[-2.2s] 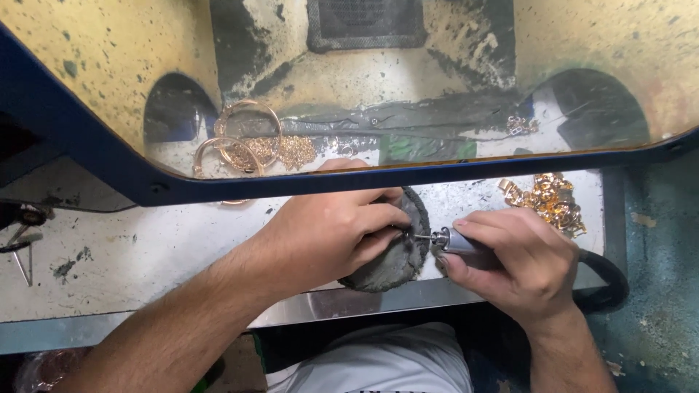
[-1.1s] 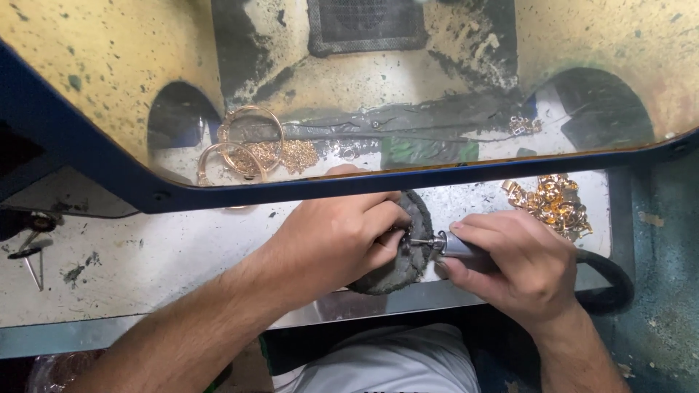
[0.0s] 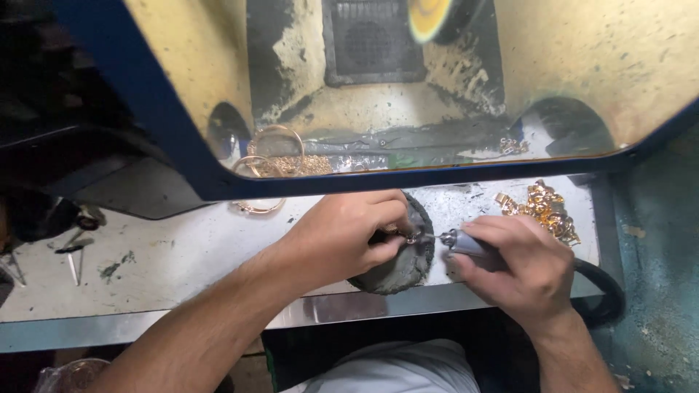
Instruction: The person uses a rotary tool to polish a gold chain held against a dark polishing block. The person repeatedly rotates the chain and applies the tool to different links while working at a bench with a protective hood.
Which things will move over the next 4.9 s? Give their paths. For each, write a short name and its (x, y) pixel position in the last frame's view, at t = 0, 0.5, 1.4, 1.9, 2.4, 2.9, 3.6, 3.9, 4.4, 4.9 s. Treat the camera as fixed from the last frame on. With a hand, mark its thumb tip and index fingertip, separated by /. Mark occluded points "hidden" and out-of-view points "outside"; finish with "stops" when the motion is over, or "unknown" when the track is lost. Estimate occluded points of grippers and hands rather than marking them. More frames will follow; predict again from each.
gray rotary tool: (476, 246) (525, 257) (484, 253) (501, 275) (499, 287) (501, 292) (493, 303) (500, 291) (482, 290) (494, 280)
gold chain bracelet: (402, 237) (393, 231) (412, 282) (405, 287) (409, 311) (412, 297) (395, 294) (396, 299) (397, 295) (399, 284)
left hand: (399, 240)/(399, 236) (393, 239)/(396, 232) (435, 302)/(445, 284) (431, 326)/(427, 270) (428, 337)/(428, 300) (403, 309)/(421, 281) (398, 304)/(399, 298) (405, 309)/(409, 306) (409, 310)/(411, 281) (415, 317)/(416, 255)
right hand: (451, 255)/(469, 228) (479, 256)/(511, 232) (451, 268)/(454, 235) (455, 276)/(451, 272) (452, 300)/(454, 270) (447, 297)/(450, 287) (436, 312)/(451, 296) (442, 298)/(443, 265) (433, 305)/(442, 269) (436, 291)/(453, 255)

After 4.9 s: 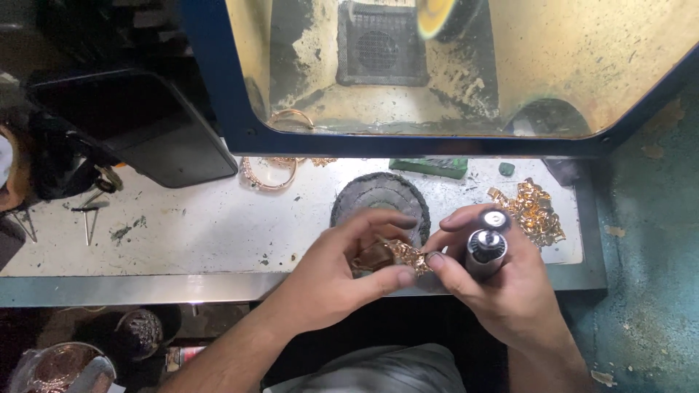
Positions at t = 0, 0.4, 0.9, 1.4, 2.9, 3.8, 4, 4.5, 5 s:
gray rotary tool: (485, 252) (486, 245) (475, 224) (476, 197) (463, 238) (462, 240) (467, 235) (466, 240) (460, 229)
gold chain bracelet: (398, 253) (400, 247) (407, 233) (414, 223) (403, 220) stops
left hand: (412, 279)/(415, 226) (421, 267)/(433, 250) (400, 227)/(379, 239) (413, 226)/(397, 223) (393, 212)/(378, 218) (396, 218)/(382, 218) (394, 220)/(390, 220) (402, 214)/(382, 219) (406, 218)/(384, 219)
right hand: (431, 263)/(448, 230) (434, 250)/(455, 222) (453, 226)/(481, 208) (460, 200)/(477, 180) (443, 244)/(456, 218) (440, 246)/(451, 222) (444, 241)/(456, 218) (443, 245)/(457, 222) (426, 241)/(437, 200)

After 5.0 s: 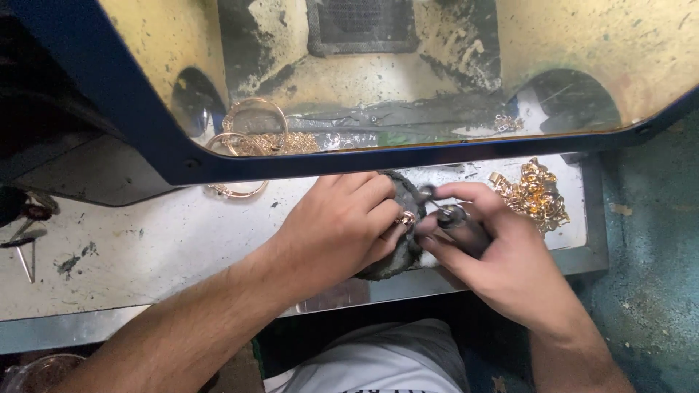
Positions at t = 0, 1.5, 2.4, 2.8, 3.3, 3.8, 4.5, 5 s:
gray rotary tool: (463, 228) (474, 236) (469, 239) (473, 239) (468, 238) (467, 234) (470, 237) (504, 217)
left hand: (403, 218)/(378, 222) (397, 220)/(389, 221) (398, 218)/(382, 221) (395, 221)/(395, 214) (404, 225)/(396, 219) (402, 229)/(386, 218) (402, 223)/(382, 223) (400, 229)/(396, 212)
right hand: (426, 242)/(436, 195) (453, 243)/(475, 222) (447, 243)/(467, 223) (448, 241)/(470, 223) (444, 245)/(464, 223) (444, 241)/(463, 218) (444, 242)/(465, 223) (479, 220)/(510, 194)

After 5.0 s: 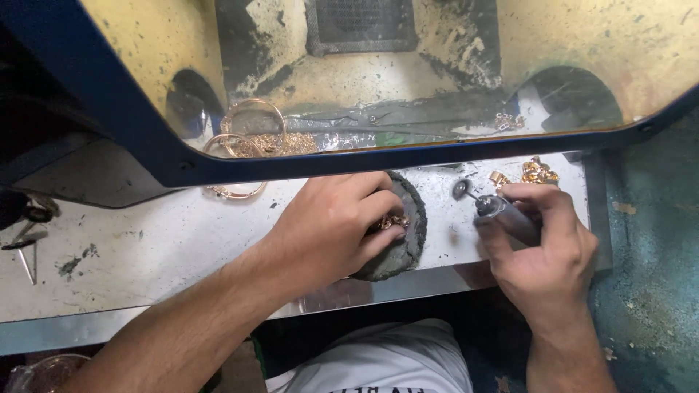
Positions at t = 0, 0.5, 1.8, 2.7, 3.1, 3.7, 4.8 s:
gray rotary tool: (506, 218) (466, 238) (475, 233) (464, 224) (466, 232) (458, 233) (490, 216)
gold chain bracelet: (391, 222) (398, 228) (391, 233) (368, 220) (397, 234) (389, 240) (417, 236)
left hand: (400, 230)/(396, 214) (411, 239)/(415, 233) (397, 247)/(408, 244) (340, 245)/(330, 219) (415, 251)/(417, 235) (407, 265)/(408, 237) (410, 238)/(392, 241)
right hand: (480, 221)/(511, 195) (415, 249)/(445, 205) (429, 245)/(454, 195) (432, 235)/(447, 191) (431, 240)/(459, 198) (428, 238)/(453, 201) (458, 219)/(494, 198)

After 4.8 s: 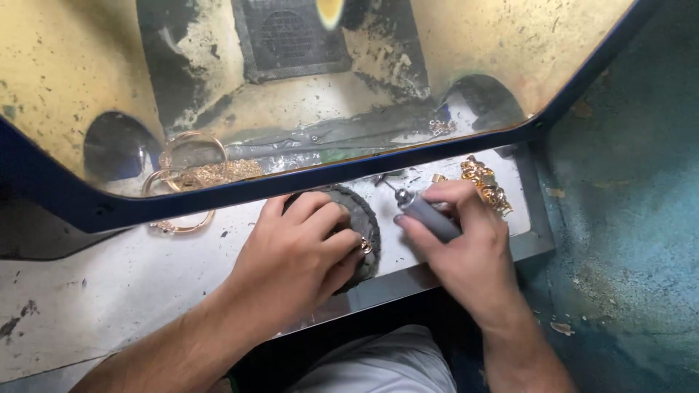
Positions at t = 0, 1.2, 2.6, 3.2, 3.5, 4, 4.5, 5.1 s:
gray rotary tool: (430, 217) (420, 245) (419, 243) (437, 214) (404, 222) (393, 210) (390, 205) (417, 205)
gold chain bracelet: (364, 246) (358, 241) (360, 241) (357, 234) (354, 227) (350, 224) (351, 225) (357, 233)
left hand: (358, 248)/(340, 254) (341, 225)/(335, 244) (352, 240)/(339, 240) (351, 233)/(339, 236) (350, 233)/(339, 228) (345, 237)/(338, 227) (346, 237)/(344, 223) (349, 231)/(339, 233)
right hand: (403, 224)/(431, 200) (399, 251)/(416, 226) (398, 251)/(414, 228) (403, 235)/(423, 191) (380, 243)/(372, 183) (373, 222)/(381, 182) (370, 224)/(389, 194) (396, 211)/(419, 182)

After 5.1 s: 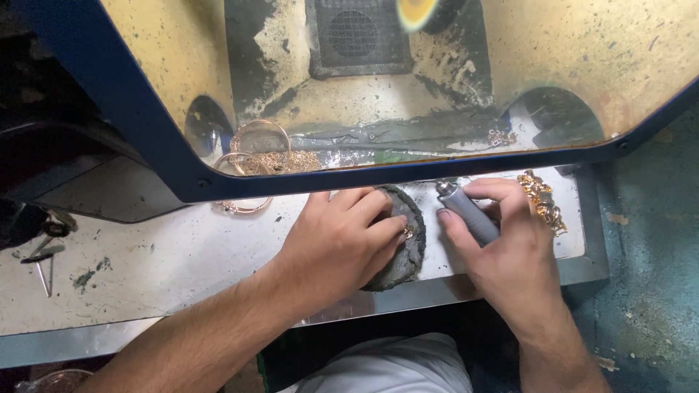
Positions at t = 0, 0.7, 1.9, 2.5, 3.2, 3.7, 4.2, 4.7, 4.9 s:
gray rotary tool: (469, 213) (459, 256) (464, 247) (462, 242) (465, 250) (464, 249) (464, 249) (481, 253) (461, 248)
gold chain bracelet: (405, 233) (402, 235) (403, 233) (405, 232) (406, 236) (407, 235) (406, 235) (388, 238) (385, 240)
left hand: (398, 230)/(388, 231) (387, 235)/(381, 236) (389, 234)/(383, 234) (393, 235)/(395, 234) (391, 234)/(380, 239) (390, 236)/(381, 239) (389, 234)/(384, 236) (398, 246)/(400, 237) (398, 247)/(402, 238)
right hand: (446, 216)/(473, 190) (439, 259)/(458, 240) (438, 254)/(459, 233) (440, 248)/(458, 228) (439, 253)/(460, 235) (439, 255)/(459, 234) (440, 253)/(462, 233) (425, 270)/(463, 218) (416, 254)/(441, 219)

